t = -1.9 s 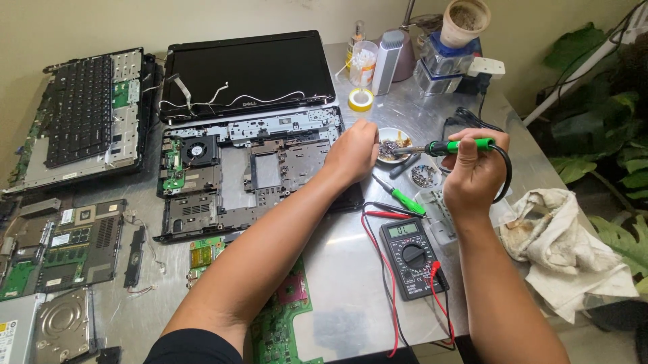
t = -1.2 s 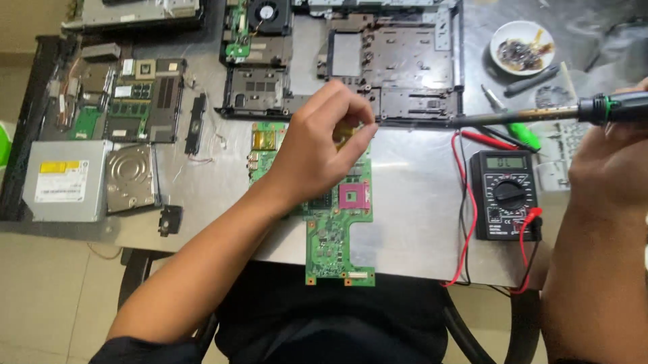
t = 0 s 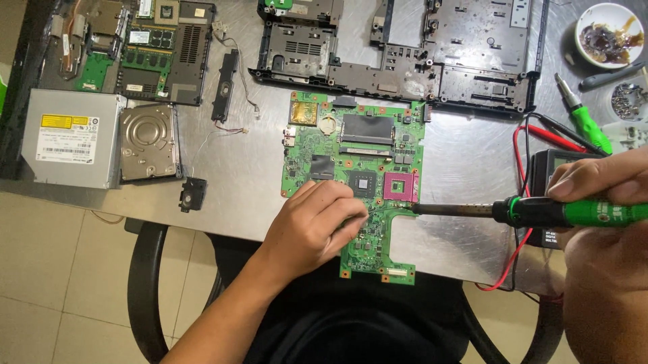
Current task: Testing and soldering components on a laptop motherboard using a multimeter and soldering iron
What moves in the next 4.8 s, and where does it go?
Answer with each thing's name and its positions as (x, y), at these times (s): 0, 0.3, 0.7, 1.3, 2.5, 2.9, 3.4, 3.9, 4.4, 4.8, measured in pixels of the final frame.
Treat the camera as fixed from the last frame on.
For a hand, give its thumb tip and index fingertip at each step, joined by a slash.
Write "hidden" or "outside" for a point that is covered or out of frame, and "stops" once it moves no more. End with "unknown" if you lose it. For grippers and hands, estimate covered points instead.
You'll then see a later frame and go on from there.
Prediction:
green and black soldering iron: (537, 212) (527, 211) (522, 213) (518, 218) (544, 232) (541, 228) (524, 218) stops
right hand: (635, 183)/(619, 194) (595, 186)/(574, 198) (568, 177)/(550, 200) (586, 190)/(556, 213) (565, 227)/(561, 229) (640, 198)/(581, 218) (614, 173)/(583, 235) (637, 237)/(601, 206) (634, 235)/(604, 207) (634, 230)/(604, 208)

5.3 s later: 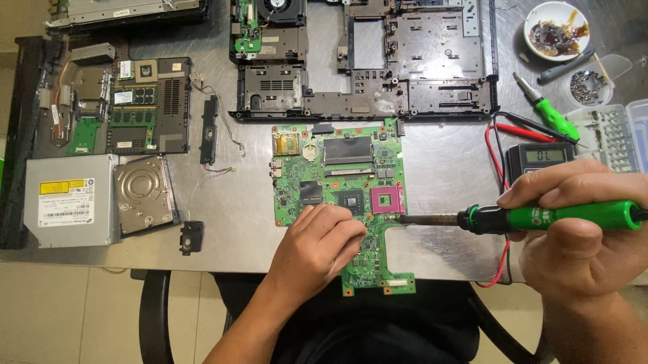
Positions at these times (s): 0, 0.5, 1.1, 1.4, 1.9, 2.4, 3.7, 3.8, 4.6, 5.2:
green and black soldering iron: (493, 219) (494, 220) (490, 219) (490, 218) (497, 212) (500, 207) outside outside outside outside
small coil of solder wire: hidden hidden hidden hidden hidden hidden (470, 28) (494, 18) hidden hidden
left hand: (360, 230)/(359, 232) (360, 232)/(358, 232) (359, 231)/(359, 232) (359, 233)/(357, 232) (359, 232)/(357, 231) (359, 232)/(357, 231) (496, 25)/(492, 26) (516, 14)/(514, 14) (536, 17)/(532, 18) (532, 18)/(526, 20)
right hand: (583, 230)/(563, 204) (584, 225)/(563, 200) (578, 225)/(559, 203) (580, 222)/(557, 194) (590, 210)/(568, 186) (596, 195)/(573, 177) outside outside outside outside

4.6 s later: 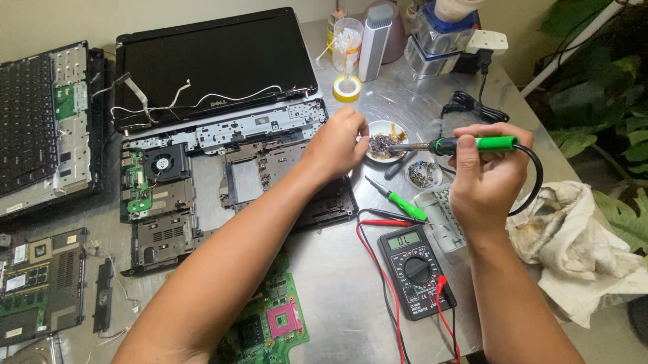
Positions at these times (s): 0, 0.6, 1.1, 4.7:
green and black soldering iron: (448, 146) (446, 148) (448, 147) outside
left hand: (364, 137)/(362, 138) (362, 138)/(359, 140) (365, 136)/(362, 139) (227, 363)/(239, 362)
right hand: (468, 135)/(486, 131) (466, 131)/(479, 135) (471, 130)/(483, 136) outside

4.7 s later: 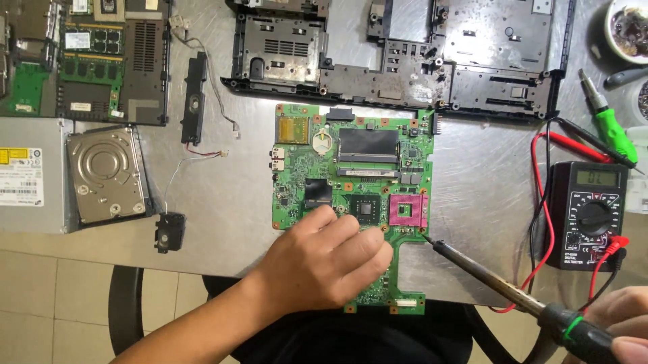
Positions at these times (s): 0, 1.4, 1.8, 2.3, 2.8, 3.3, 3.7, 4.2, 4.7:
green and black soldering iron: (581, 336) (528, 316) (534, 317) (541, 293) (554, 256) (565, 241) (565, 232) (566, 240) (572, 249)
left hand: (376, 246)/(382, 248) (389, 259)/(383, 250) (381, 249)/(379, 251) (381, 243)/(380, 245) (377, 241)/(376, 243) (375, 242)/(372, 243) (373, 242)/(373, 243) (371, 245)/(371, 245) (371, 248)/(367, 250)
right hand: (619, 344)/(610, 354) (548, 355)/(530, 315) (556, 353)/(542, 311) (584, 319)/(632, 326) (620, 244)/outside (624, 205)/outside (625, 189)/outside (635, 204)/outside (647, 213)/outside

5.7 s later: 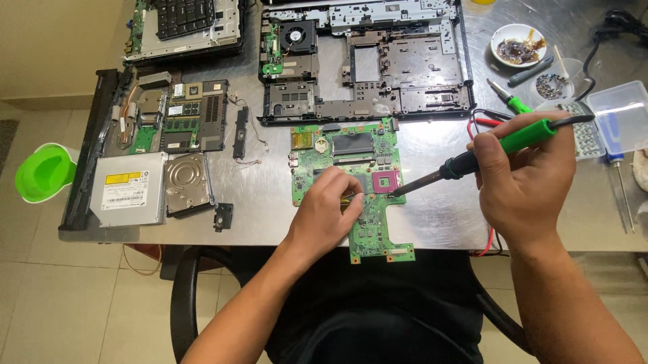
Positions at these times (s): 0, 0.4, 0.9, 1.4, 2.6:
green and black soldering iron: (466, 164) (464, 164) (462, 163) (463, 164) (494, 159)
right hand: (484, 131)/(510, 128) (483, 132)/(507, 127) (479, 133)/(501, 126) (480, 134)/(502, 129) (531, 124)/(544, 126)

